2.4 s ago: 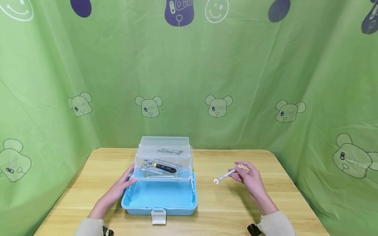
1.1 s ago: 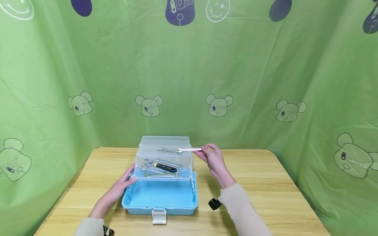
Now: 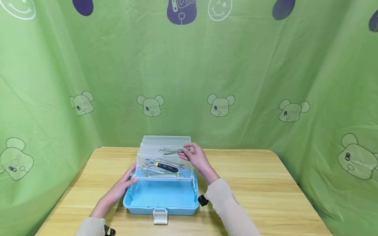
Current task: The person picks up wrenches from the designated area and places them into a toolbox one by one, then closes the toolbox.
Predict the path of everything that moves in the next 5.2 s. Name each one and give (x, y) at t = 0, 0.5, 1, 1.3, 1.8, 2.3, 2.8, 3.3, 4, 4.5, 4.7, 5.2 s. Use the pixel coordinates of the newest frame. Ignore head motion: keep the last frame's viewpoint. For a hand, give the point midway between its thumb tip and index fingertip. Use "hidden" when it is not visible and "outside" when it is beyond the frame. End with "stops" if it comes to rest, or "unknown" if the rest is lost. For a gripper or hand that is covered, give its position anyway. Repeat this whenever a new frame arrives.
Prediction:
small silver wrench: (177, 151) (174, 152) (172, 153) (170, 153) (168, 154) (168, 154) (169, 157) stops
right hand: (194, 148) (192, 149) (191, 151) (190, 152) (190, 152) (191, 152) (200, 144) (208, 152) (203, 156) stops

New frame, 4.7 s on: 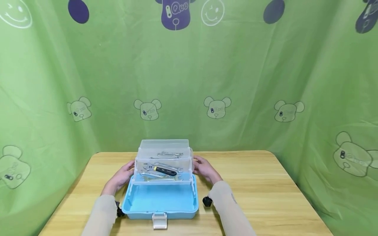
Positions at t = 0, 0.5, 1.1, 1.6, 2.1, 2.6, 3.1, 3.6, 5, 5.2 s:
left hand: (148, 163) (147, 162) (144, 155) (141, 151) (139, 149) (138, 151) (137, 157) (137, 164) (137, 172) (138, 173)
right hand: (201, 158) (202, 156) (202, 152) (204, 145) (204, 142) (202, 146) (203, 152) (203, 161) (202, 168) (202, 168)

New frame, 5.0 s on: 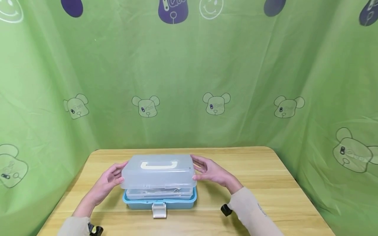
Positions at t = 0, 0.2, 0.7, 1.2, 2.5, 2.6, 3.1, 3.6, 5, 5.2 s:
blue toolbox with clear lid: (159, 182) (160, 180) (160, 177) (160, 176) (160, 173) (160, 173) (160, 174) (160, 171) stops
left hand: (136, 170) (137, 170) (138, 171) (139, 172) (139, 173) (139, 173) (140, 174) (139, 171) (166, 194) (167, 194)
right hand: (201, 165) (201, 165) (201, 165) (201, 165) (199, 165) (199, 166) (199, 166) (195, 160) stops

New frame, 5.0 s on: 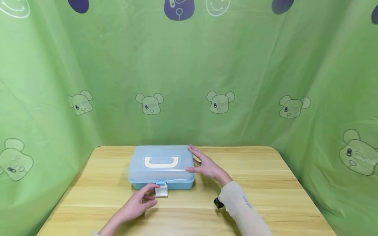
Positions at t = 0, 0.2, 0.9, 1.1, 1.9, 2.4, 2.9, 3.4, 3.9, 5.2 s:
left hand: (169, 192) (170, 192) (168, 193) (167, 192) (168, 186) (168, 185) stops

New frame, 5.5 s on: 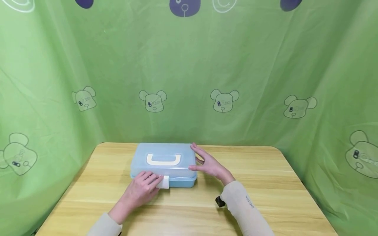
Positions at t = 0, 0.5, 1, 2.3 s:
left hand: (171, 181) (172, 181) (172, 181) (174, 173)

